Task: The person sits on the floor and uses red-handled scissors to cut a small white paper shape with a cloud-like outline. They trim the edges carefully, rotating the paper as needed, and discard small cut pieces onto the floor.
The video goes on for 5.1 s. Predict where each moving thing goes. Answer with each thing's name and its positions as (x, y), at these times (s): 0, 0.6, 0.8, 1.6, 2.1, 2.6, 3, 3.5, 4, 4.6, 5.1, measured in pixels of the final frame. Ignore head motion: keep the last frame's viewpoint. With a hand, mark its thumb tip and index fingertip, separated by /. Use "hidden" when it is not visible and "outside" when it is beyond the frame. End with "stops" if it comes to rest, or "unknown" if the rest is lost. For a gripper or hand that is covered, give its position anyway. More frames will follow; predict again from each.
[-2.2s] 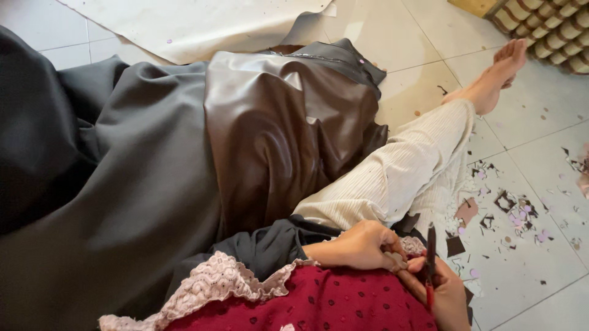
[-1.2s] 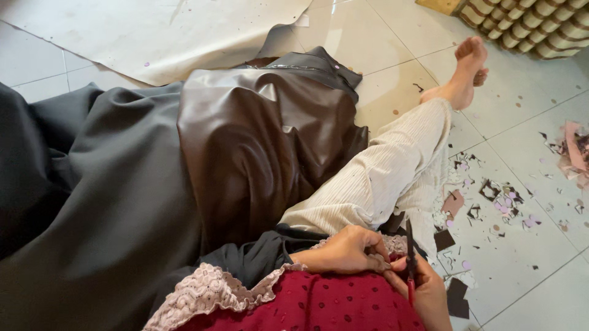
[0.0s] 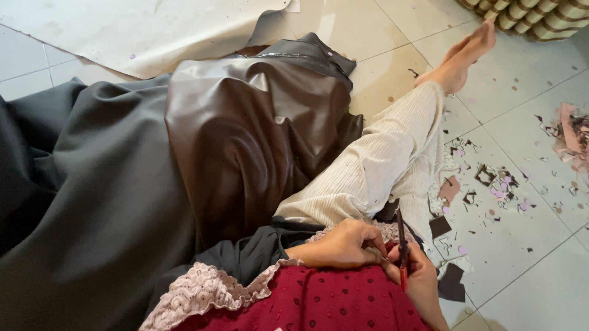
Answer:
red-handled scissors: (403, 254) (436, 243) (440, 234) (423, 235) (434, 239) (413, 261) (415, 260) (408, 261) (409, 255) stops
small white cloud-shaped paper cutout: (379, 255) (371, 216) (384, 213) (388, 237) (393, 233) (396, 242) (394, 244) (389, 242) (390, 238) (386, 239) (384, 238)
left hand: (382, 262)/(382, 253) (372, 222)/(374, 213) (378, 216)/(374, 205) (380, 213)/(389, 225) (394, 227)/(395, 226) (400, 237)/(394, 234) (401, 238)/(395, 236) (395, 235)/(386, 234) (396, 231)/(387, 234) (390, 232)/(383, 232) (390, 233)/(379, 233)
right hand: (385, 263)/(392, 258) (408, 251)/(410, 251) (411, 248)/(407, 238) (392, 244)/(391, 243) (426, 269)/(402, 239) (428, 308)/(395, 273) (433, 304)/(390, 250) (431, 304)/(393, 280) (439, 302)/(392, 274) (429, 302)/(401, 282) (439, 302)/(399, 279)

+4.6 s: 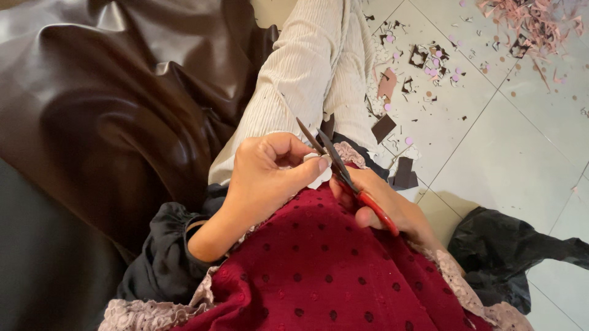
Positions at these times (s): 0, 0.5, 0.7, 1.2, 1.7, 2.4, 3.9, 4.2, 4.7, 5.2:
red-handled scissors: (342, 177) (344, 175) (345, 177) (345, 172) (345, 174) (373, 147) (354, 114) (356, 115) (355, 115) (356, 105)
small white cloud-shaped paper cutout: (318, 169) (316, 169) (315, 171) (314, 161) (312, 162) (332, 150) (320, 124) (321, 125) (320, 125) (322, 120)
left hand: (319, 161)/(313, 163) (319, 163)/(311, 166) (318, 162)/(308, 166) (318, 155)/(310, 157) (315, 157)/(310, 157) (324, 148)/(320, 141) (307, 118)/(312, 125) (307, 120)/(312, 122) (313, 124)/(316, 126) (316, 116)/(316, 118)
right hand: (369, 220)/(347, 200) (376, 218)/(344, 198) (372, 222)/(347, 198) (369, 220)/(345, 191) (361, 224)/(358, 197) (350, 169)/(341, 154) (328, 129)/(327, 132) (330, 130)/(330, 125) (329, 130)/(331, 132) (332, 123)/(331, 118)

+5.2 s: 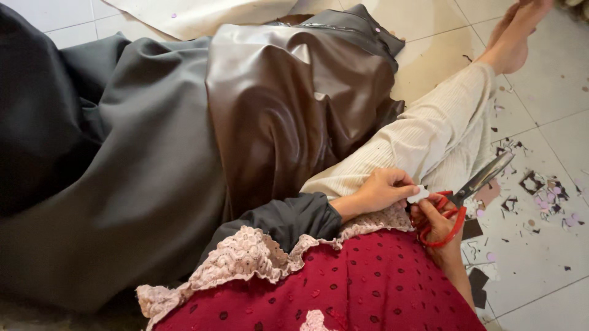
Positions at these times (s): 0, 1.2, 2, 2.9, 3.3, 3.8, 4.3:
red-handled scissors: (458, 198) (459, 199) (458, 198) (460, 203) (459, 207) (473, 260) (444, 269)
small white cloud-shaped paper cutout: (418, 194) (419, 195) (418, 195) (417, 197) (417, 199) (433, 197) (424, 193)
left hand: (416, 188)/(413, 190) (418, 189)/(415, 191) (418, 190)/(416, 192) (413, 187)/(413, 194) (414, 197)/(415, 194) (428, 196)/(436, 187) (430, 199)/(434, 184)
right hand: (425, 201)/(426, 197) (427, 202)/(427, 198) (426, 202)/(426, 198) (426, 205)/(423, 209) (427, 208)/(428, 206) (461, 281)/(443, 255) (429, 297)/(426, 278)

